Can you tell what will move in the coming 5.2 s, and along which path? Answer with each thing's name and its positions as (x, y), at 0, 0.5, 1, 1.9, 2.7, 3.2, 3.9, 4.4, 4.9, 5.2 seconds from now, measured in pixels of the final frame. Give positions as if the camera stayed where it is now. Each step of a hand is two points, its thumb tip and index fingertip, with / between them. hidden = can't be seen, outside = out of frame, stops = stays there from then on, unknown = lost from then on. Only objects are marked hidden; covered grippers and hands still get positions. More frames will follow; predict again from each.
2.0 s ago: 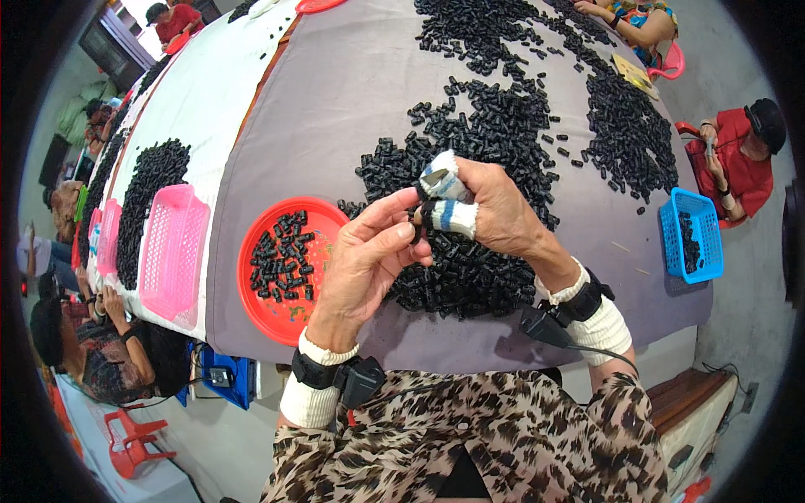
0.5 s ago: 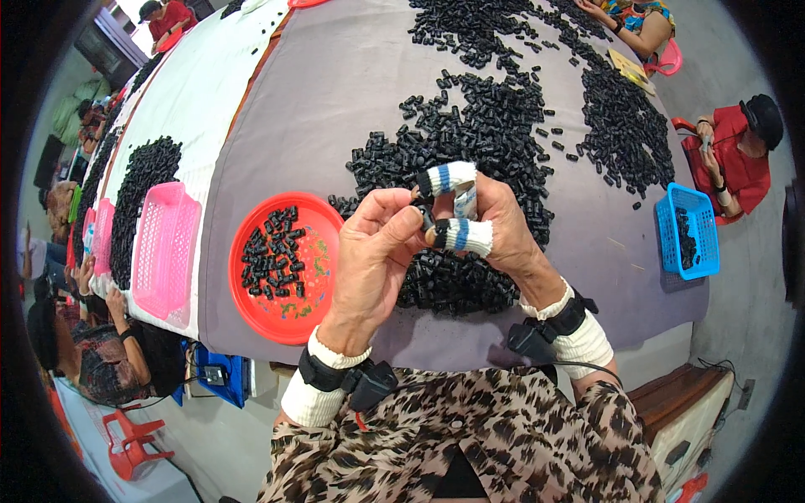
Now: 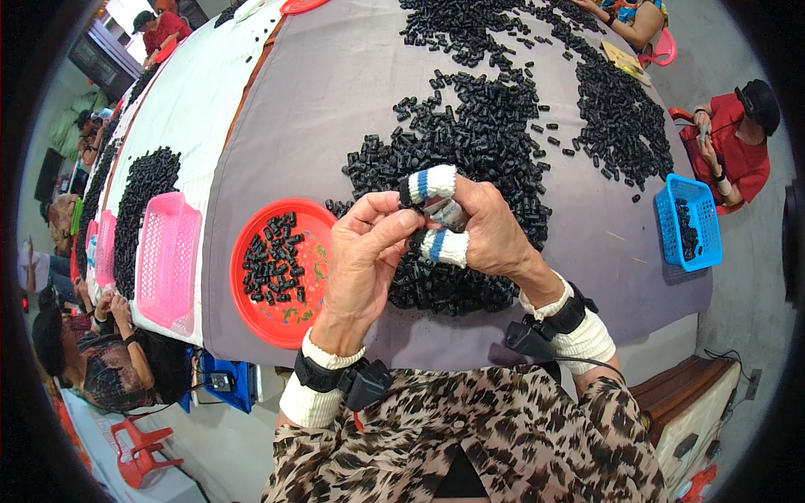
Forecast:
small metal blade with wrapped handle: (445, 210) (445, 209) (443, 212) (416, 214) (427, 213) (427, 201) (411, 210) (410, 215) (425, 209) (418, 211)
small black plastic cylinder: (419, 219) (411, 222) (408, 225) (408, 235) (401, 218) (402, 220) (403, 227) (404, 230) (409, 221) (410, 226)
right hand: (421, 239)/(410, 194) (419, 239)/(411, 192) (419, 243)/(414, 196) (410, 261)/(425, 221) (412, 233)/(407, 194) (410, 231)/(416, 190) (405, 250)/(424, 214) (411, 244)/(426, 214) (418, 246)/(431, 217) (414, 254)/(432, 218)

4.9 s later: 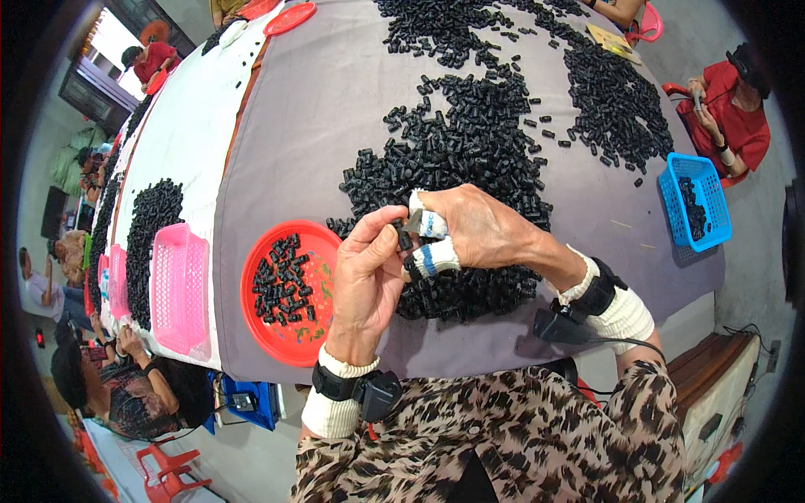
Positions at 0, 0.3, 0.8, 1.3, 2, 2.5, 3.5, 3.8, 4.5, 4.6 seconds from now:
small metal blade with wrapped handle: (418, 223) (411, 225) (414, 236) (417, 222) (413, 234) (478, 167) (408, 208) (400, 217) (402, 224) (402, 226)
small black plastic cylinder: (402, 236) (404, 242) (409, 251) (403, 236) (405, 251) (368, 257) (307, 267) stops
small black plastic cylinder: hidden hidden hidden hidden hidden hidden (380, 229) (379, 233) (392, 240) (395, 241)
left hand: (387, 227)/(399, 208) (385, 231)/(397, 211) (389, 234)/(397, 215) (397, 234)/(403, 209) (386, 235)/(396, 219) (342, 255)/(343, 246) (367, 230)/(371, 202) (360, 231)/(372, 205) (375, 232)/(388, 209) (375, 230)/(386, 209)
right hand: (414, 260)/(425, 229) (410, 269)/(427, 230) (413, 270)/(430, 237) (415, 257)/(421, 227) (411, 268)/(429, 236) (475, 189)/(472, 188) (406, 236)/(411, 220) (400, 262)/(412, 231) (402, 266)/(418, 236) (402, 263)/(419, 235)

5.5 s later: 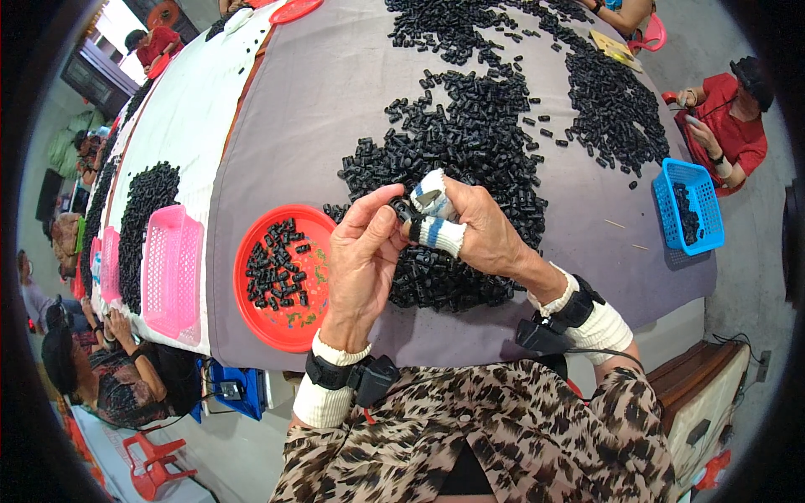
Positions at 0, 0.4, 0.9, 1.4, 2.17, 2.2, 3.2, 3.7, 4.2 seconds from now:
small metal blade with wrapped handle: (429, 199) (430, 202) (426, 205) (414, 209) (416, 225) (416, 223) (422, 216) (419, 228) (423, 217)
small black plastic cylinder: (402, 210) (405, 213) (404, 223) (406, 227) (410, 242) (409, 240) (415, 234) (412, 245) (413, 237)
left hand: (382, 209)/(395, 186) (381, 206)/(394, 188) (383, 208)/(399, 195) (385, 211)/(398, 199) (392, 215)/(408, 204) (393, 214)/(409, 203) (397, 213)/(412, 203) (399, 215)/(411, 206) (389, 218)/(408, 205)
right hand: (414, 226)/(421, 209) (416, 230)/(417, 213) (411, 245)/(421, 222) (407, 254)/(426, 222) (410, 257)/(430, 230) (410, 256)/(429, 230) (419, 255)/(431, 228) stops

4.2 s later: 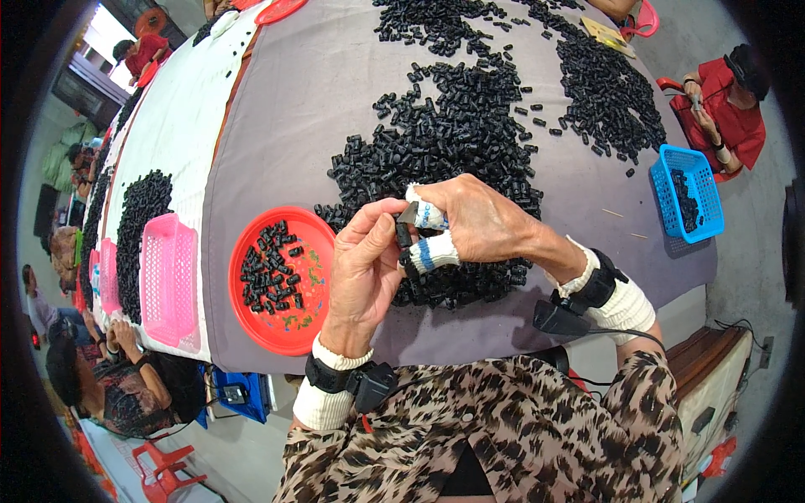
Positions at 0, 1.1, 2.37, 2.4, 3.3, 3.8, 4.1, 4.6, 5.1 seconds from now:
small metal blade with wrapped handle: (413, 214) (414, 217) (412, 227) (417, 215) (462, 181) (420, 187) (412, 184) (405, 191) (393, 204)
small black plastic cylinder: (404, 235) (406, 233) (382, 235) (370, 230) hidden hidden hidden hidden hidden
small black plastic cylinder: hidden hidden hidden hidden hidden (375, 203) (376, 208) (373, 211) (386, 224)
left hand: (377, 217)/(397, 202) (385, 211)/(400, 199) (361, 220)/(375, 207) (353, 220)/(366, 207) (432, 240)/(429, 232) (362, 204)/(369, 181) (357, 211)/(360, 188) (353, 208)/(360, 188) (365, 212)/(376, 193)
right hand: (412, 259)/(422, 228) (410, 252)/(423, 225) (409, 253)/(423, 231) (411, 250)/(425, 228) (460, 202)/(469, 200) (413, 224)/(416, 200) (399, 222)/(410, 195) (392, 223)/(406, 195) (396, 245)/(410, 215)

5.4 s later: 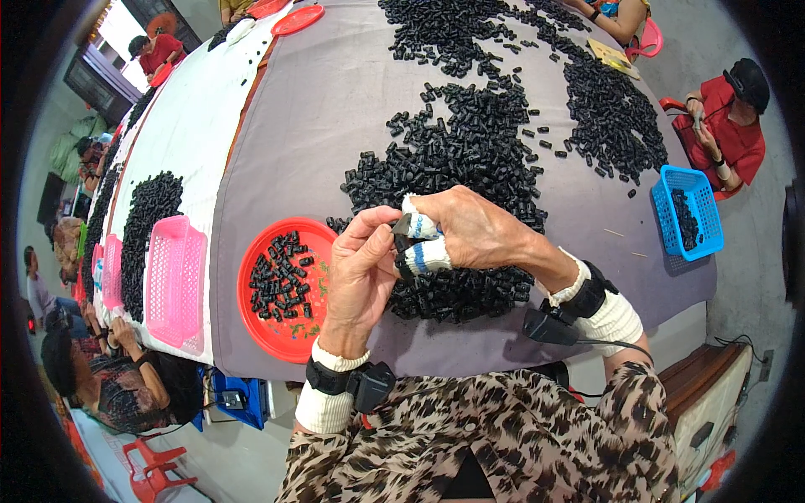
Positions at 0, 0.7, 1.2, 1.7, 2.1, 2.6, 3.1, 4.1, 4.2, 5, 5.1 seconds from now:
small metal blade with wrapped handle: (406, 225) (412, 222) (415, 230) (413, 233) (424, 221) (424, 225) (436, 217) (458, 174) (463, 185) (476, 200) (471, 193)
left hand: (381, 227)/(393, 211) (390, 227)/(399, 212) (391, 227)/(401, 214) (394, 228)/(402, 216) (397, 232)/(400, 213) (393, 227)/(397, 203) (374, 237)/(383, 211) (283, 262)/(276, 251) (332, 263)/(328, 251) (438, 255)/(435, 248) (420, 234)/(419, 230)
right hand: (408, 256)/(418, 231) (412, 262)/(431, 231) (416, 260)/(431, 236) (414, 267)/(431, 240) (415, 250)/(425, 213) (409, 248)/(405, 209) (415, 251)/(421, 213) (460, 191)/(454, 189) (469, 198)/(470, 196) (476, 214)/(474, 213) (477, 213)/(471, 204)

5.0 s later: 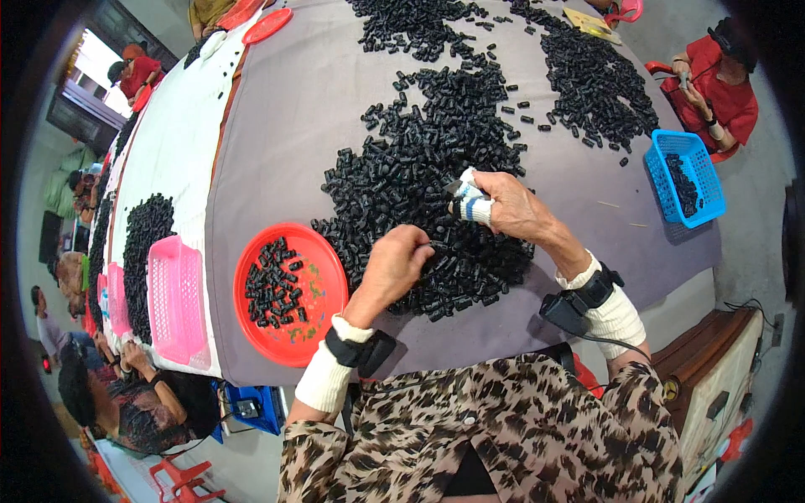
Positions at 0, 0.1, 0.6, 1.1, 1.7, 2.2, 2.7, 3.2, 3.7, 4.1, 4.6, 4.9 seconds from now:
small metal blade with wrapped handle: (457, 187) (450, 181) (394, 174) (414, 180) (408, 193) (396, 204) (393, 210) (395, 217) (400, 208) (397, 213) stops
small black plastic cylinder: hidden (403, 223) (367, 200) (381, 209) (380, 210) (389, 221) (388, 228) (388, 236) (393, 229) (391, 233) stops
left hand: (426, 247)/(423, 240) (403, 229)/(401, 224) (352, 205)/(350, 178) (360, 208)/(365, 197) (359, 207)/(378, 184) (364, 210)/(382, 188) (368, 216)/(383, 194) (372, 211)/(386, 195) (372, 216)/(390, 197) stops
right hand: (458, 202)/(456, 201) (458, 201)/(452, 192) (393, 206)/(393, 185) (404, 212)/(385, 183) (392, 237)/(406, 200) (386, 248)/(405, 213) (388, 250)/(407, 223) (393, 244)/(412, 216) (397, 249)/(416, 218) (396, 251)/(416, 218) (393, 249)/(412, 218) (397, 254)/(411, 223)

